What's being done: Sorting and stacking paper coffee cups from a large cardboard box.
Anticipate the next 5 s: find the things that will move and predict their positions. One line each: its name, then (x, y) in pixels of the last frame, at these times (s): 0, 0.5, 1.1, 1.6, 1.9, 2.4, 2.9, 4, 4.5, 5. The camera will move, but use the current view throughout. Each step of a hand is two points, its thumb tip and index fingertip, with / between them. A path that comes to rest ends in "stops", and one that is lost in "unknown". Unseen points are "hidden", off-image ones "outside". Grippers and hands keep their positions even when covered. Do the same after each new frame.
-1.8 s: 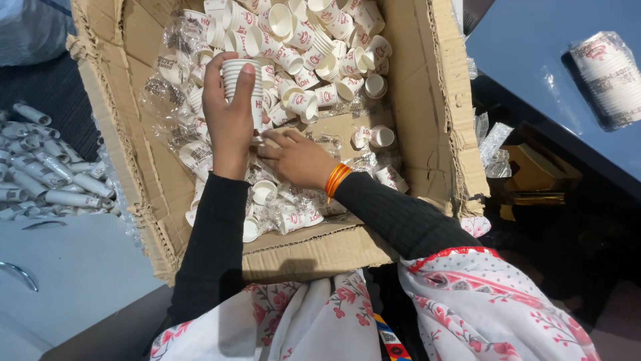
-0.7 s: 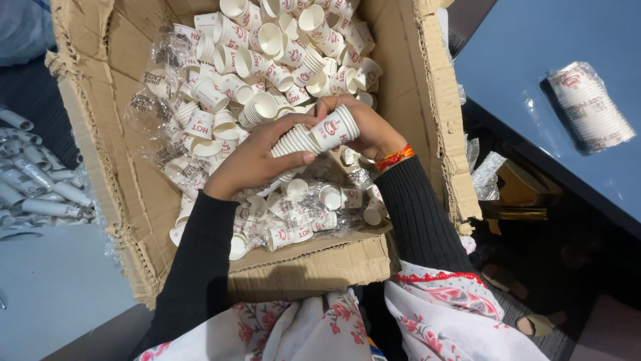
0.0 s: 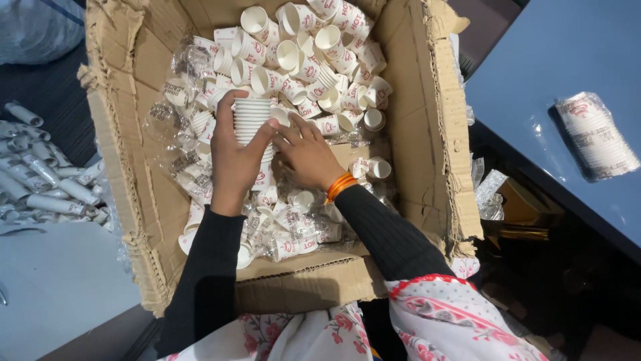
tall stack of white paper cups: (252, 130) (285, 135) (288, 182) (282, 182) (278, 174) (322, 146) (386, 110) (357, 120) (334, 126) (323, 143)
left hand: (275, 121)/(248, 93) (298, 161)/(274, 101) (300, 144)/(306, 154) (294, 141)/(300, 152) (284, 128)/(294, 135) (293, 131)/(298, 119) (322, 188)/(329, 173) (299, 153)/(303, 125) (306, 153)/(299, 119) (297, 151)/(279, 113)
right hand: (284, 163)/(273, 137) (313, 123)/(315, 108) (309, 126)/(299, 113) (305, 143)/(310, 144) (329, 111)/(341, 93) (307, 189)/(336, 98) (348, 138)/(417, 86) (338, 140)/(391, 126) (323, 149)/(369, 130) (393, 136)/(382, 95)

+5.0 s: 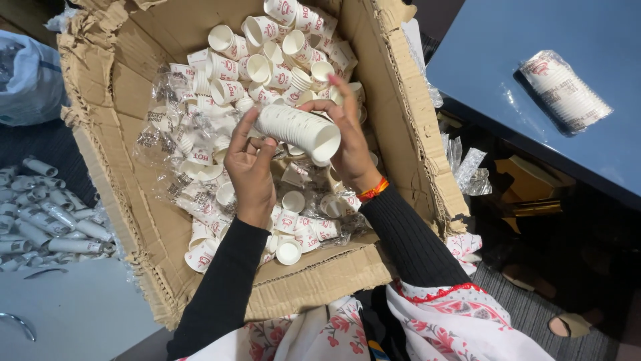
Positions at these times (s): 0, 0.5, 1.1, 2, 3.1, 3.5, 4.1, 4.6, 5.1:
tall stack of white paper cups: (296, 128) (303, 138) (302, 136) (298, 122) (308, 164) (292, 168) (386, 154) (616, 133) (616, 137)
clear plastic sleeve: (255, 125) (292, 118) (292, 116) (296, 112) (305, 158) (291, 164) (388, 147) (616, 133) (615, 136)
left hand: (277, 142)/(254, 110) (290, 159)/(286, 115) (302, 160)/(284, 117) (290, 151)/(279, 133) (302, 163)/(298, 165) (287, 148)/(294, 147) (385, 171)/(398, 135) outside (608, 169)/outside
right hand: (352, 107)/(339, 74) (313, 113)/(299, 118) (317, 122)/(314, 112) (325, 125)/(317, 118) (300, 152)/(305, 143) (295, 162)/(290, 143) (392, 137)/(408, 117) outside outside

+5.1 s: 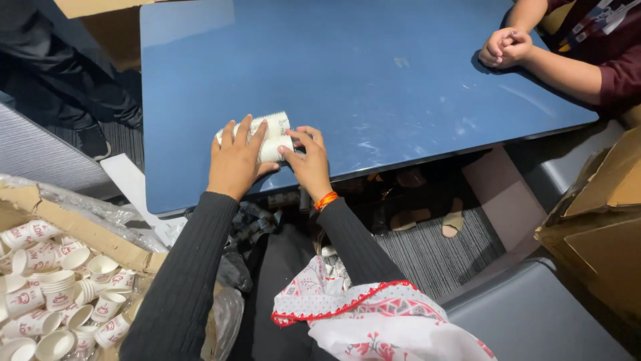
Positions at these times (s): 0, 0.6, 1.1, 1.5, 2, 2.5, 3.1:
tall stack of white paper cups: (260, 150) (161, 196) stops
clear plastic sleeve: (260, 150) (161, 197) stops
short stack of white paper cups: hidden hidden (50, 360) outside outside outside outside
left hand: (277, 168)/(262, 123) (26, 333)/outside outside outside outside outside outside
right hand: (280, 148)/(286, 132) (55, 293)/(40, 289) (102, 335)/(76, 324) outside (62, 298)/(57, 301) (111, 295)/(93, 298) (34, 347)/(34, 352)

